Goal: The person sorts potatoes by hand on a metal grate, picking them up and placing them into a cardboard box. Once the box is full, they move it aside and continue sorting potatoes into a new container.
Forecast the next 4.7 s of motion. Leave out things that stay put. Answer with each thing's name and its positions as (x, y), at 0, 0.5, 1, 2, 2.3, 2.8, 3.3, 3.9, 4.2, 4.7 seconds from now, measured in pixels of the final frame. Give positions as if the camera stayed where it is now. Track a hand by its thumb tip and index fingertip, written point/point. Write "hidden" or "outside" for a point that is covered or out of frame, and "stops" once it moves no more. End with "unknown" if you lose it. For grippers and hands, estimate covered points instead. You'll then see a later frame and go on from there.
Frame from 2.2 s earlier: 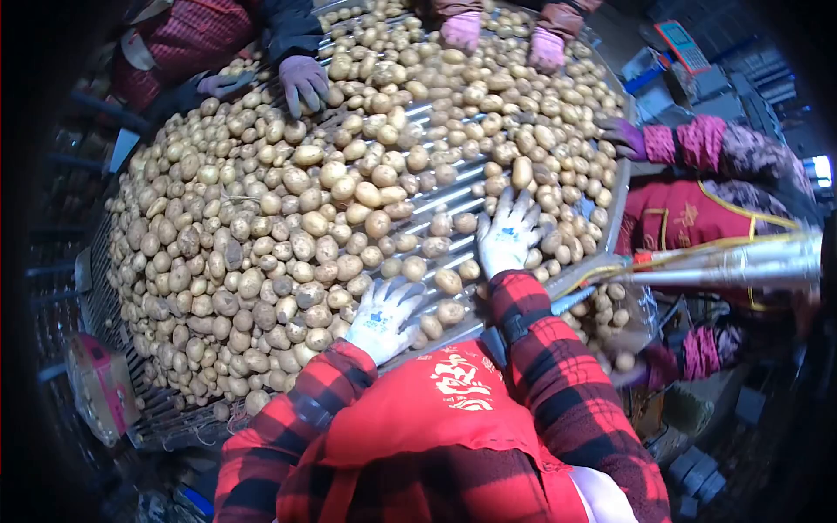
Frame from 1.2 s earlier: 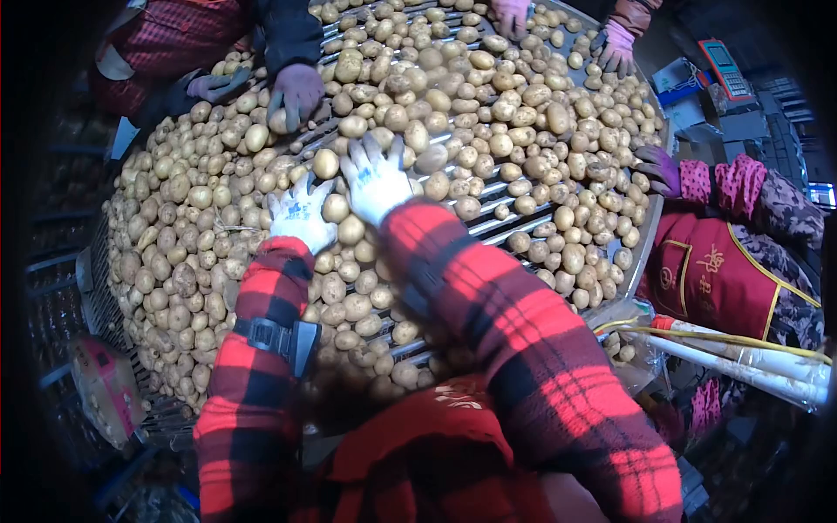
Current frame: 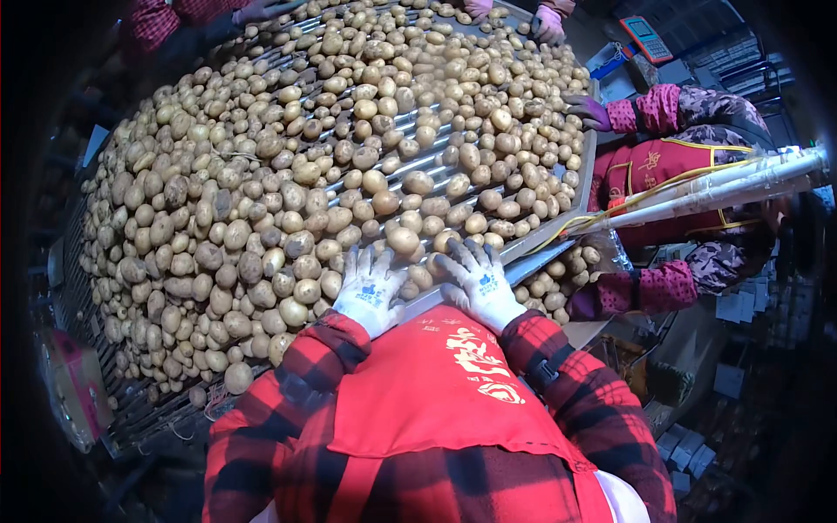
handful of small potatoes: hidden hidden hidden hidden hidden (331, 198) (322, 196) (327, 203) (328, 192) (300, 190)
left hand: (399, 309)/(403, 272) (401, 307)/(406, 270) (404, 300)/(411, 265) (357, 215)/(360, 202) (340, 189)/(357, 187) (324, 174)/(338, 161) (311, 164)/(332, 160) (321, 172)/(334, 159) (312, 167)/(339, 163) (282, 171)/(302, 153)
right hand: (448, 289)/(442, 258) (462, 262)/(456, 238) (449, 194)/(449, 177) (406, 127)/(409, 107) (351, 117)/(343, 103) (340, 98)/(338, 98) (331, 105)/(330, 102) (338, 112)/(336, 103) (321, 112)/(330, 112) (315, 119)/(320, 119)

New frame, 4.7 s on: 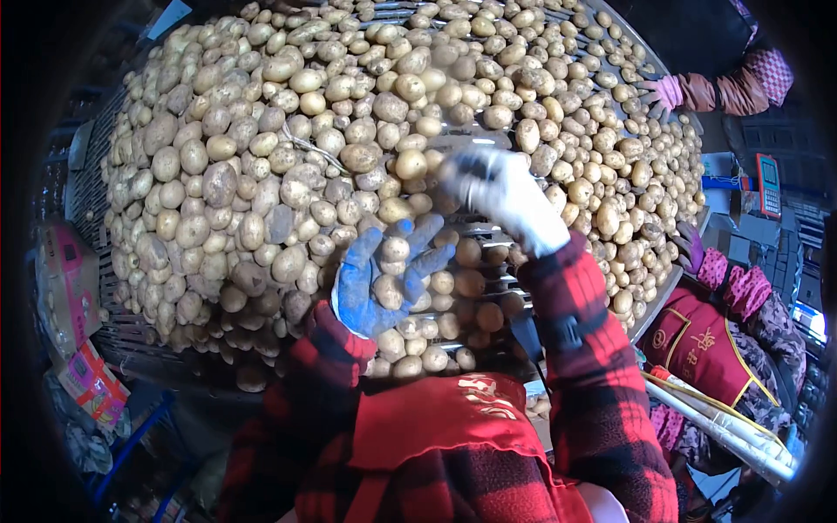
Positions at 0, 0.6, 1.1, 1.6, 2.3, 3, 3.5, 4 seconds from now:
handful of small potatoes: (391, 272) (382, 298) (378, 310) (384, 333) (350, 344) (358, 340) (451, 322) hidden
left hand: (373, 227)/(408, 222) (363, 258)/(386, 270) (368, 278)/(397, 265) (382, 305)/(405, 292) (327, 310)/(368, 308) (341, 302)/(381, 299) (464, 281)/(489, 288) (563, 367)/(582, 339)
right hand: (443, 179)/(446, 172) (445, 196)/(437, 181) (438, 256)/(429, 229) (410, 301)/(413, 268) (466, 228)/(461, 192) (433, 235)/(430, 228) (470, 341)/(473, 333) (588, 340)/(556, 348)

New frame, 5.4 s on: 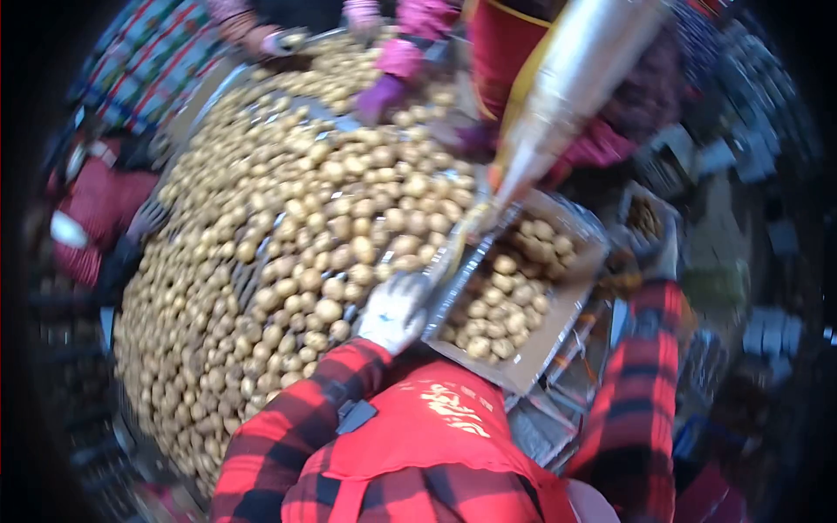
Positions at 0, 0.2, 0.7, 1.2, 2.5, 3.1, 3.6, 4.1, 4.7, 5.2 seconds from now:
left hand: (421, 315)/(425, 282) (418, 315)/(423, 281) (357, 307)/(346, 268) (313, 204)/(310, 184) (321, 231)/(316, 203) (295, 282)/(272, 259) (298, 285)/(272, 257) (298, 277)/(272, 253) stops
right hand: (667, 219)/(649, 211) (535, 237)/(538, 226) (412, 258)/(413, 236) (417, 258)/(416, 238) (414, 256)/(414, 239) (313, 269)/(299, 239) (242, 217)/(239, 178) (359, 269)/(363, 226) (272, 203)/(269, 194) (314, 159)/(302, 166)

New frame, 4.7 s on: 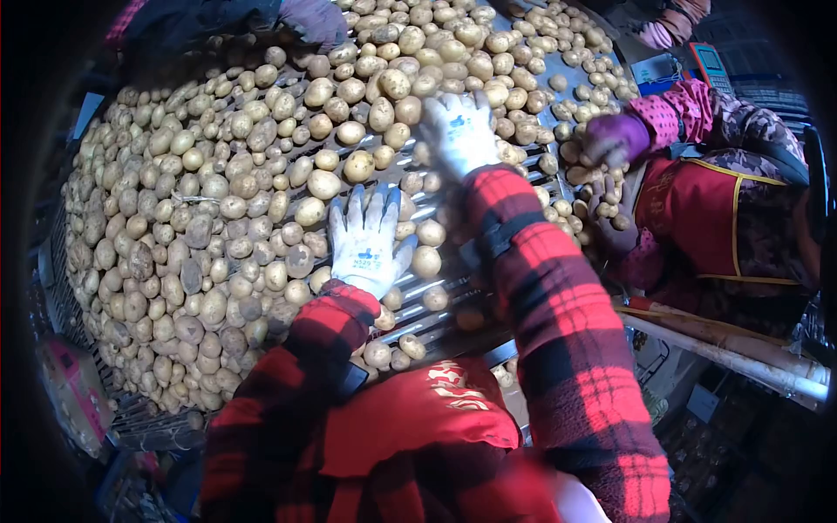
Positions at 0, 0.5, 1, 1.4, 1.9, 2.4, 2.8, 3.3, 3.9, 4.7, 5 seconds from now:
large oval yellow potato: hidden (511, 162) (561, 363) hidden hidden hidden hidden hidden hidden hidden hidden
handful of small potatoes: hidden hidden hidden hidden hidden hidden hidden hidden hidden (384, 282) (385, 302)
left hand: (407, 240)/(394, 190) (409, 237)/(396, 191) (396, 240)/(388, 195) (419, 251)/(423, 208) (401, 226)/(409, 190) (419, 294)/(425, 265) (388, 269)/(399, 253) (390, 239)/(409, 228) (386, 224)/(405, 212) (397, 241)/(420, 240) (401, 274)/(424, 245)
right hand: (426, 124)/(430, 110) (548, 152)/(521, 139) (564, 367)/(561, 345) (456, 229)/(466, 200) (525, 156)/(538, 125) (460, 214)/(472, 182) (465, 213)/(475, 200) (441, 152)/(438, 136) (462, 163)/(484, 133) (537, 148)/(535, 143) (524, 160)/(524, 152)

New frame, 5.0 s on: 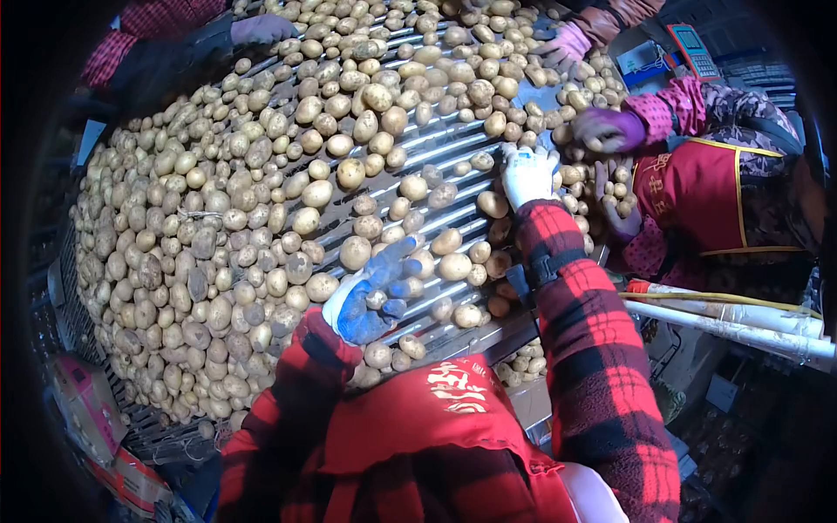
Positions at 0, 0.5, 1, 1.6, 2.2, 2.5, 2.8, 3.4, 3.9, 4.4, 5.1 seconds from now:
handful of small potatoes: (377, 298) (400, 292) (403, 252) (366, 238) (343, 241) (308, 278) (298, 299) (285, 298) (290, 296) (280, 295) (255, 300)
left hand: (389, 270)/(412, 242) (410, 270)/(422, 241) (392, 218)/(423, 211) (350, 206)/(386, 196) (315, 216)/(340, 202) (277, 246)/(300, 246) (270, 262)/(283, 276) (260, 270)/(276, 272) (267, 266)/(281, 271) (258, 264)/(272, 267) (230, 277)/(240, 266)
right hand: (509, 157)/(509, 149) (508, 152)/(506, 143) (462, 174)/(448, 166) (456, 110)/(468, 97) (345, 127)/(342, 107) (413, 119)/(408, 99) (297, 148)/(299, 139) (283, 135)/(284, 128) (283, 154)/(286, 150) (267, 135)/(270, 128) (277, 170)/(276, 175)

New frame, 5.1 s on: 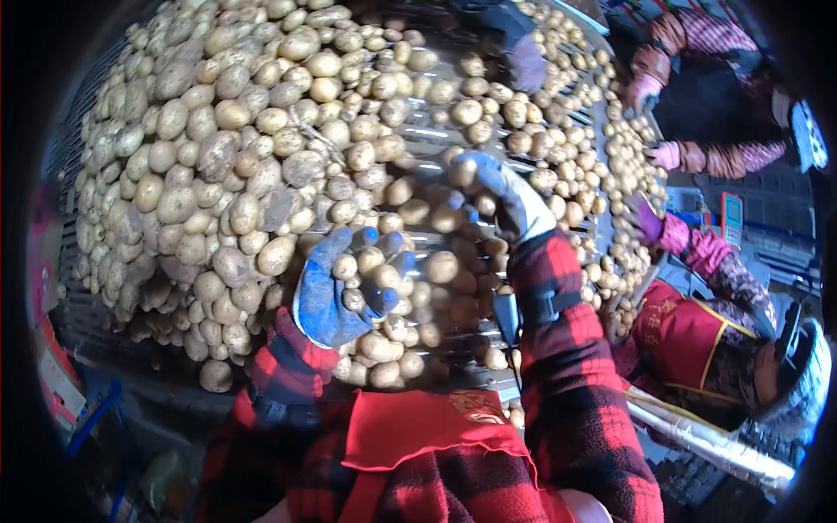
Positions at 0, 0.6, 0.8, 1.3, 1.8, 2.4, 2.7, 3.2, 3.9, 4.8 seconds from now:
handful of small potatoes: (364, 275) (488, 344) (536, 389) (526, 395) (539, 411) (550, 424) (588, 453) hidden hidden hidden
few small potatoes: (472, 187) (545, 379) (566, 431) hidden hidden hidden hidden hidden hidden hidden
left hand: (338, 231)/(367, 230) (491, 302)/(524, 310) (548, 357)/(572, 367) (540, 379)/(554, 372) (554, 376)/(567, 360) (516, 378)/(527, 365) (500, 394)/(517, 383) (494, 391)/(515, 378) (476, 400)/(501, 387) (310, 380)/(294, 348)
right hand: (477, 171)/(451, 165) (564, 375)/(550, 348) (582, 430)/(579, 413) (613, 443)/(614, 433) (571, 368)/(561, 372) (568, 418)/(568, 415) (595, 456)/(597, 438) (490, 406)/(492, 401) (518, 411)/(532, 399) (395, 383)/(379, 364)

